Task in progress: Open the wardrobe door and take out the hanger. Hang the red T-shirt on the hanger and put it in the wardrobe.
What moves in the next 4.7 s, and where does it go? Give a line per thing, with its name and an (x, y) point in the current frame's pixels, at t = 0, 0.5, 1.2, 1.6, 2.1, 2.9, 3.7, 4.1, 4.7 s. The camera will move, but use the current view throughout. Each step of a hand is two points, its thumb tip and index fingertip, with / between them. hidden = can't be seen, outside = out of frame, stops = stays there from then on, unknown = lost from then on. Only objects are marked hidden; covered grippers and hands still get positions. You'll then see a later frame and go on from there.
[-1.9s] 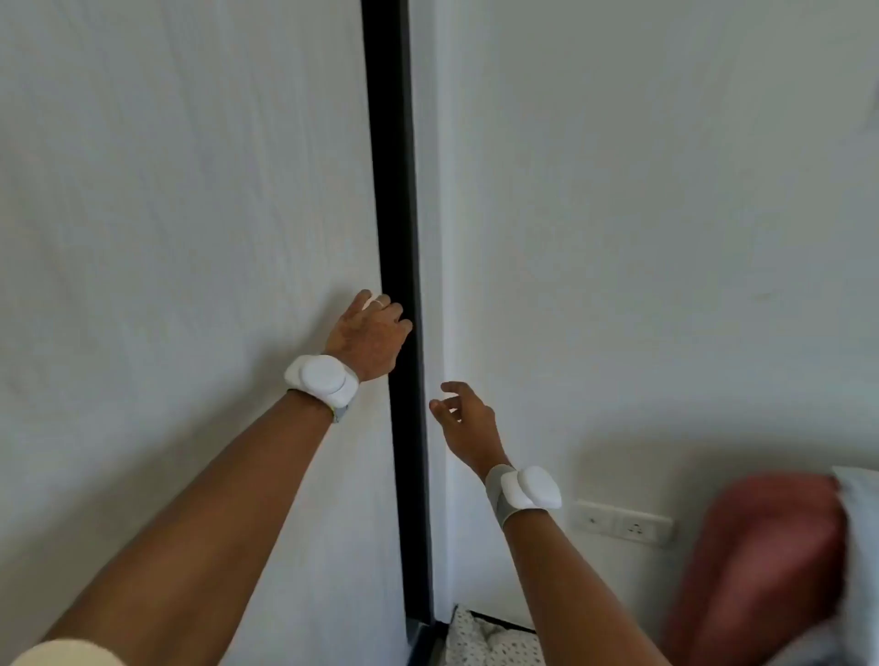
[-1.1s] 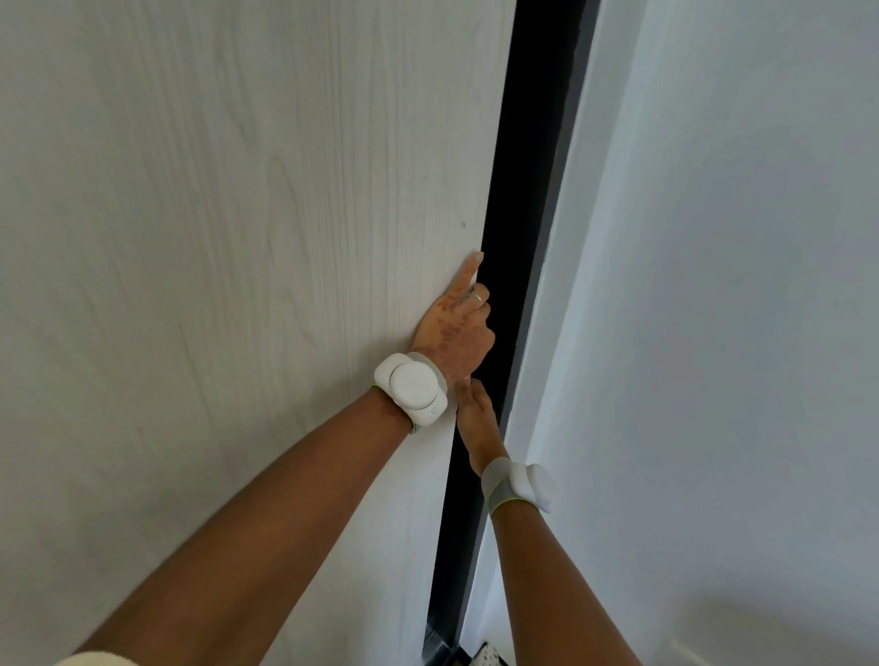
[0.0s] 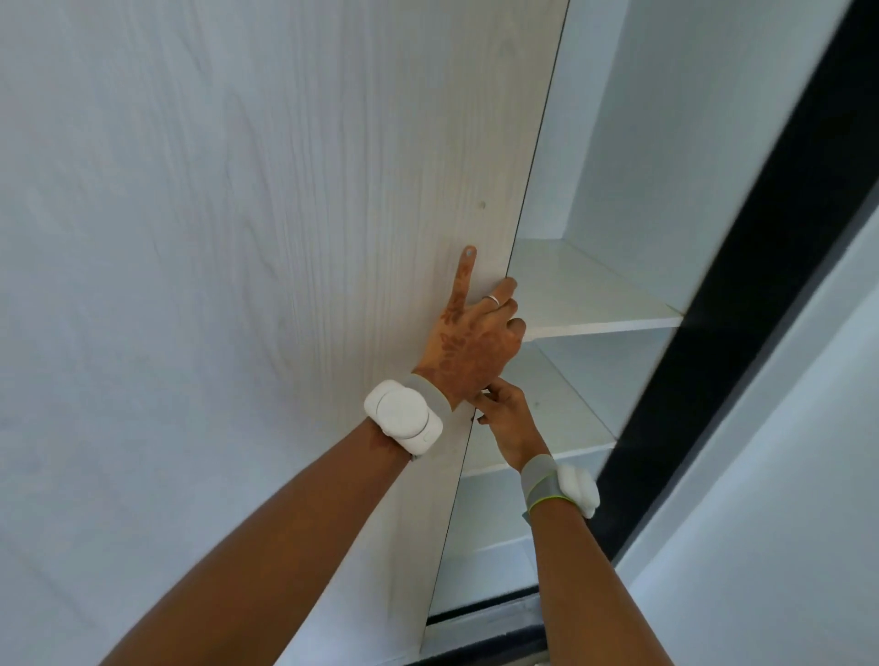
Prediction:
light wood sliding wardrobe door: (247, 316) outside outside outside hidden hidden hidden hidden hidden
bunch of wire hangers: hidden (401, 249) (401, 249) (401, 249) (404, 246) (438, 245) outside hidden hidden
left hand: (491, 320)/(492, 328) (315, 318)/(250, 250) (138, 334)/(50, 254) (284, 254)/(294, 239) (383, 270)/(359, 237) (395, 258)/(374, 245) (655, 613)/(670, 634) unknown
right hand: (462, 391)/(460, 392) (292, 419)/(313, 420) (169, 438)/(164, 436) (331, 288)/(325, 288) (422, 263)/(434, 227) (446, 232)/(466, 243) outside unknown

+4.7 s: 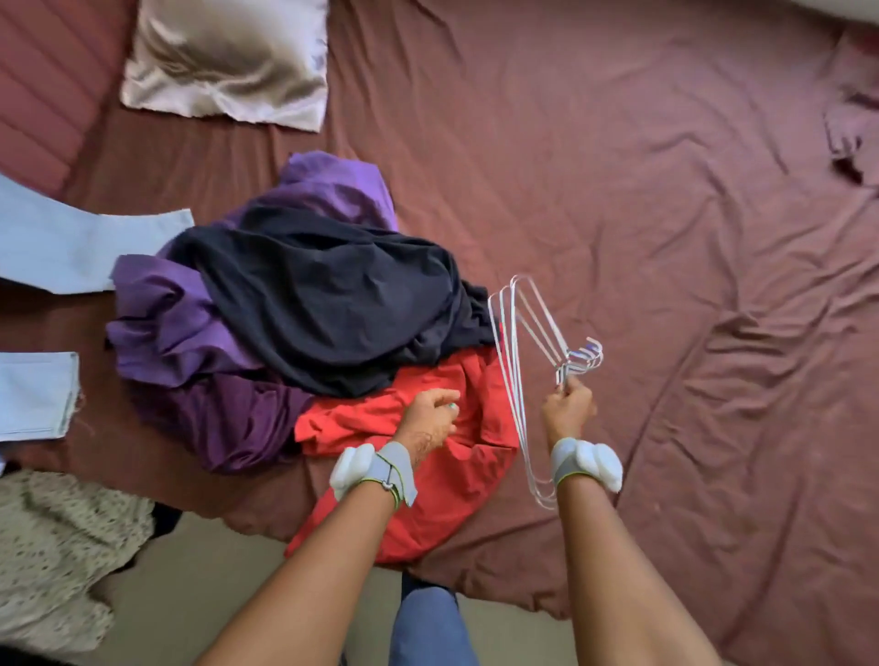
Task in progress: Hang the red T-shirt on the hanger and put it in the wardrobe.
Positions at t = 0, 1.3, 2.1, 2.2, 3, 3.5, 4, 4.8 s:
bunch of wire hangers: (533, 378) (516, 388) stops
red T-shirt: (419, 453) (366, 416) outside outside outside outside outside outside
left hand: (453, 412)/(458, 400) (376, 375)/(381, 342) outside unknown
right hand: (559, 405)/(554, 404) (417, 329)/(438, 299) unknown

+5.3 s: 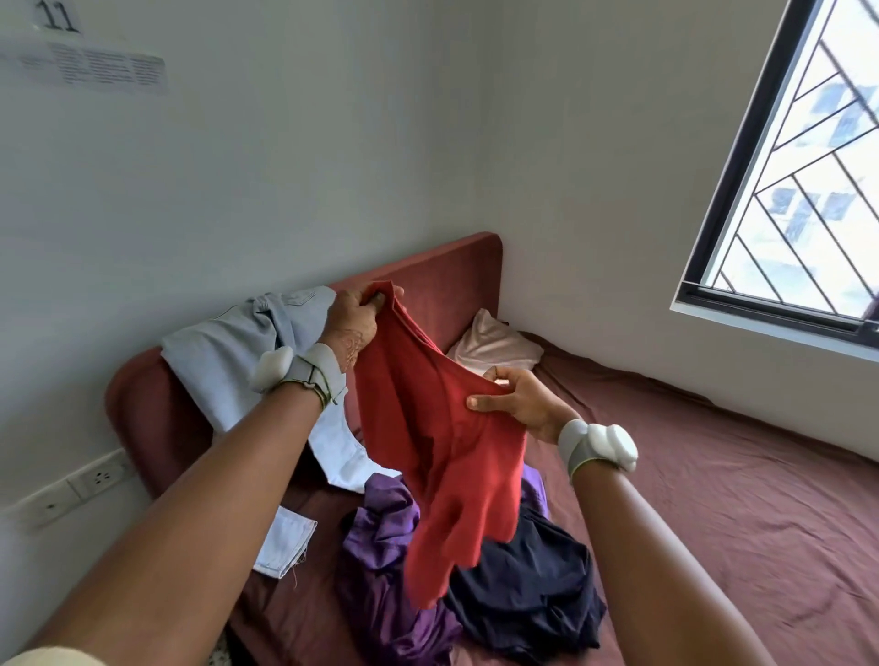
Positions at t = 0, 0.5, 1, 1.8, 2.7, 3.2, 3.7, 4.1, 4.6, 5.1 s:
single wire hanger: hidden hidden hidden hidden hidden hidden outside (650, 592) (633, 472) (507, 428)
red T-shirt: (442, 446) (464, 462) (473, 545) (511, 515) (554, 651) (553, 664) (552, 659) (561, 654) (539, 624) (458, 509)
left hand: (385, 298)/(401, 294) (397, 371)/(398, 372) (436, 445)/(424, 445) (444, 368)/(453, 372) (572, 583)/(579, 577) (589, 603)/(585, 605) (578, 586)/(572, 589) (556, 562)/(559, 563) (536, 521)/(534, 513) (472, 387)/(474, 391)
right hand: (471, 407)/(483, 388) (548, 389)/(550, 388) (554, 469)/(552, 468) (573, 417)/(574, 423) outside outside (688, 665)/outside (670, 597)/(669, 599) (635, 497)/(634, 493) (529, 466)/(529, 464)

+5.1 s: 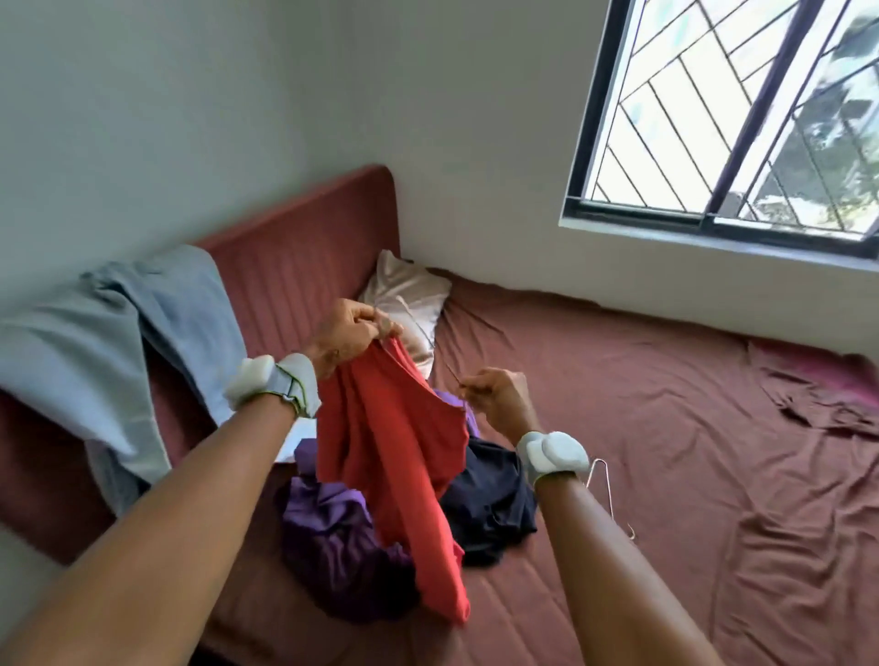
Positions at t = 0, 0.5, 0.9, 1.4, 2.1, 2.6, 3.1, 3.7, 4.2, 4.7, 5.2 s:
single wire hanger: (433, 364) (449, 402) (460, 379) (461, 333) (442, 289) (398, 231) (116, 119) hidden hidden hidden hidden
red T-shirt: (398, 453) (421, 481) (440, 475) (449, 441) (429, 417) (395, 382) (248, 359) hidden hidden hidden hidden
left hand: (390, 329)/(393, 333) (360, 365)/(366, 350) (390, 359)/(398, 345) (374, 339)/(379, 324) (403, 282)/(400, 279) (376, 197)/(375, 207) outside/(8, 77) unknown
right hand: (460, 395)/(460, 393) (493, 389)/(470, 389) (468, 338)/(457, 328) (470, 292)/(463, 286) (439, 239)/(433, 232) (438, 195)/(430, 162) (170, 194)/(103, 56) unknown

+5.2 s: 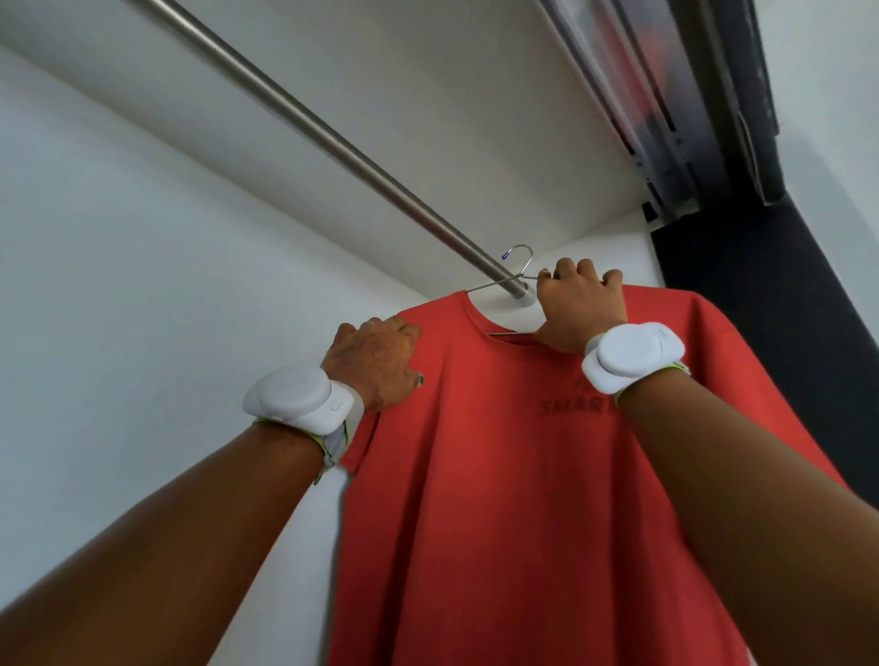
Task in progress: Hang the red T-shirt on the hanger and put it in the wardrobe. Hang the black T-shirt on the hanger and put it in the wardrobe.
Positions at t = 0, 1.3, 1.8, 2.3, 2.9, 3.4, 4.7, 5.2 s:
single wire hanger: (515, 302) (518, 332) hidden hidden hidden hidden hidden hidden
red T-shirt: (522, 488) outside outside hidden hidden hidden hidden hidden
left hand: (424, 369)/(416, 327) (518, 581)/(501, 492) unknown
right hand: (550, 322)/(551, 286) (618, 495)/(624, 444) unknown

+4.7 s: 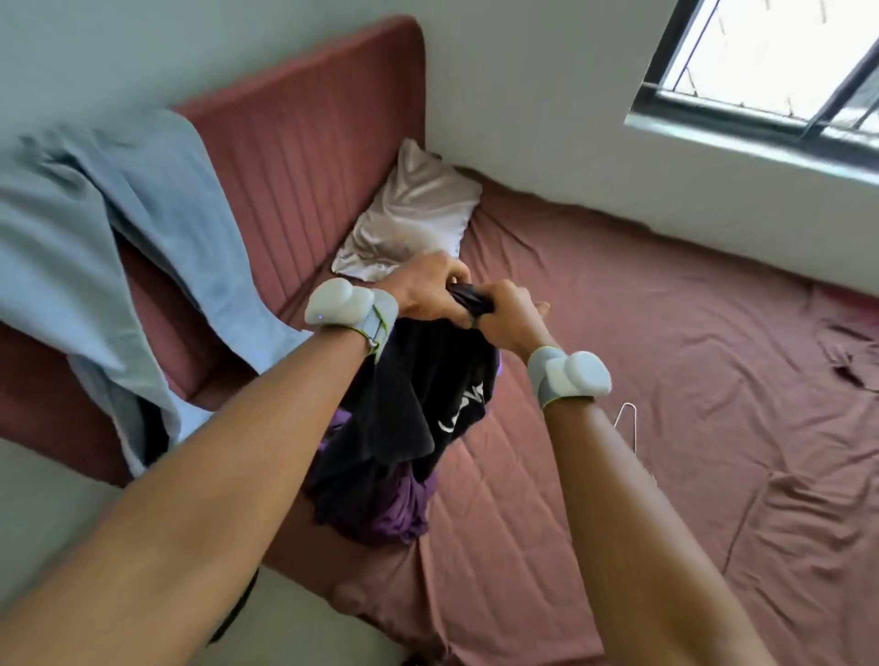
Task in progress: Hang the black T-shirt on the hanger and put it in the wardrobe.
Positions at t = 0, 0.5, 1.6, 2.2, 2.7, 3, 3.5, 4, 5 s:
black NASA T-shirt: (419, 398) (443, 374) (365, 467) (387, 362) (453, 389) (493, 363) (513, 334) (519, 319) (502, 279)
left hand: (454, 320)/(454, 296) (426, 313)/(397, 271) (332, 247)/(369, 295) (365, 217)/(342, 268) (370, 369)/(359, 351) (423, 206)/(406, 192) (472, 304)/(478, 293) (516, 248)/(518, 209) (404, 316)/(406, 328)
right hand: (471, 316)/(467, 304) (461, 195)/(465, 203) (429, 382)/(427, 367) (461, 180)/(482, 233) (543, 266)/(548, 227) (634, 219)/(622, 202) (642, 187)/(619, 159) (674, 147)/(658, 130) (582, 336)/(582, 335)

